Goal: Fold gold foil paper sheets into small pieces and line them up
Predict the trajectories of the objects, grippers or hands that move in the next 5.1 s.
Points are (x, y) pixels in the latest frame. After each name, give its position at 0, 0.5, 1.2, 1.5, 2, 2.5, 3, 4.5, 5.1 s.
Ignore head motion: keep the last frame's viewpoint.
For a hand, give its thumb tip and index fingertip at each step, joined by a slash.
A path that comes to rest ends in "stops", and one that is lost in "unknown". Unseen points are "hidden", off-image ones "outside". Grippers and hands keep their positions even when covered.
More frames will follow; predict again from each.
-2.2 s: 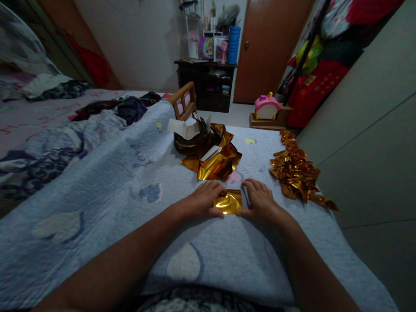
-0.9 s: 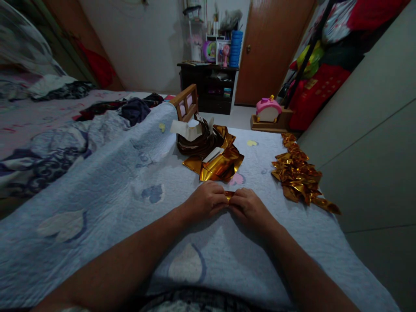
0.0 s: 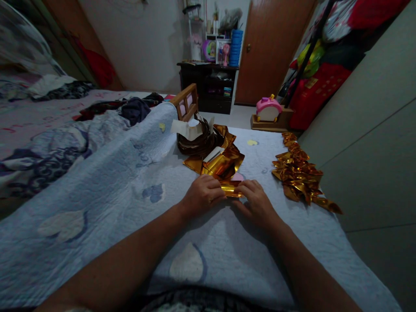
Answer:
left hand: (229, 197)/(222, 198) (223, 200)/(223, 203) (222, 200)/(220, 203) (222, 197)/(222, 201) (221, 198)/(222, 200) (219, 198)/(219, 200) (226, 206)/(226, 206) (218, 207)/(219, 210) (225, 201)/(223, 204)
right hand: (234, 200)/(232, 195) (237, 201)/(234, 206) (240, 199)/(239, 204) (239, 199)/(239, 203) (239, 199)/(240, 202) (239, 199)/(240, 203) (237, 198)/(236, 201) (244, 201)/(242, 183) (238, 204)/(234, 201)

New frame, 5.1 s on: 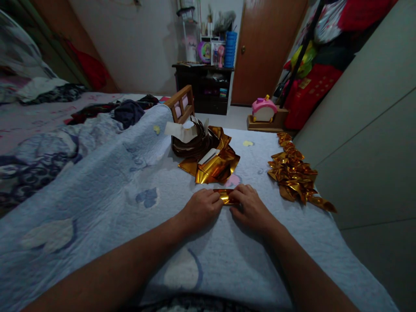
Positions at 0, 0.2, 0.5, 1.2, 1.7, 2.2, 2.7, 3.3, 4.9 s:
gold foil paper sheet: (226, 197) (227, 197) (227, 206) (227, 192) (228, 202) (230, 198) (224, 187) (227, 195) (225, 220)
left hand: (221, 203)/(219, 206) (221, 201)/(223, 202) (223, 200)/(224, 205) (222, 190)/(220, 194) (224, 197)/(222, 202) (221, 212)/(230, 193) (225, 198)/(225, 193) (215, 196)/(224, 194) unknown
right hand: (234, 206)/(229, 203) (234, 199)/(231, 202) (234, 198)/(233, 199) (241, 189)/(240, 190) (235, 196)/(233, 191) (238, 193)/(238, 188) (234, 196)/(233, 193) (235, 194)/(236, 187) (229, 208)/(223, 191)

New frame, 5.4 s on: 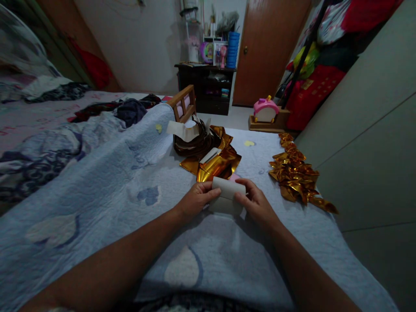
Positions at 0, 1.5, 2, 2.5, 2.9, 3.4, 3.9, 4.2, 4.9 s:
gold foil paper sheet: (228, 195) (221, 193) (221, 193) (222, 186) (225, 187) stops
left hand: (223, 191)/(227, 192) (220, 187)/(222, 182) (221, 187)/(220, 183) (220, 189)/(220, 184) (219, 186)/(221, 185) (225, 194)/(224, 183) stops
right hand: (234, 194)/(233, 184) (232, 202)/(226, 198) (229, 208)/(223, 200) (232, 197)/(229, 198) (233, 196)/(234, 199) (234, 195)/(235, 198) (233, 195)/(239, 182) (233, 194)/(240, 183) (234, 195)/(232, 192)

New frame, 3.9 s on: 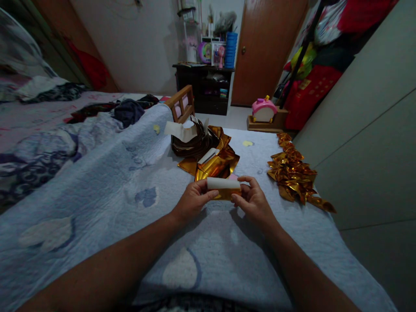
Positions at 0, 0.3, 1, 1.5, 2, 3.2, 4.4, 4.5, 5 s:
right hand: (231, 196)/(237, 182) (231, 194)/(239, 183) (232, 195)/(231, 192) (232, 194)/(232, 195) (231, 194)/(233, 198) (232, 194)/(229, 193) stops

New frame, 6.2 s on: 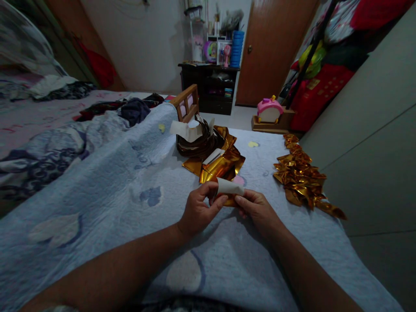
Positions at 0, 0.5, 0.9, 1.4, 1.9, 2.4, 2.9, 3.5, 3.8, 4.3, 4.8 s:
gold foil paper sheet: (229, 192) (230, 191) (230, 190) (230, 189) (230, 191) (231, 196) (230, 199) (230, 200) (230, 200) (231, 200) (233, 200)
left hand: (225, 197)/(221, 195) (223, 194)/(220, 194) (221, 192)/(219, 193) (221, 191)/(219, 186) (221, 191)/(220, 187) (225, 195)/(226, 195) (225, 197)/(226, 196) (222, 197)/(224, 199) (221, 199)/(223, 200) (226, 203)/(229, 204) (231, 208)/(234, 208)
right hand: (233, 197)/(230, 200) (234, 197)/(231, 201) (235, 196)/(232, 200) (235, 195)/(233, 200) (236, 196)/(234, 200) (241, 195)/(244, 205) (242, 198)/(243, 207) (243, 196)/(242, 202) (243, 197)/(242, 203) (242, 197)/(243, 202) (242, 197)/(240, 199)

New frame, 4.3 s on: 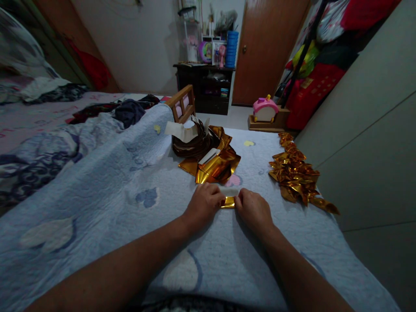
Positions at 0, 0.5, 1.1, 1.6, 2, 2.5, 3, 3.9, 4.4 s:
left hand: (223, 201)/(225, 203) (228, 207)/(231, 206) (226, 208)/(227, 207) (222, 206)/(226, 202) (222, 206)/(225, 204) (223, 207)/(226, 204) (222, 209)/(226, 205) (210, 220)/(216, 209) (227, 216)/(227, 209)
right hand: (238, 196)/(239, 201) (238, 196)/(236, 198) (230, 200)/(230, 201) (221, 202)/(229, 199) (228, 202)/(234, 199) (242, 203)/(239, 193) (230, 197)/(229, 182) (229, 197)/(229, 182) (235, 196)/(233, 182)

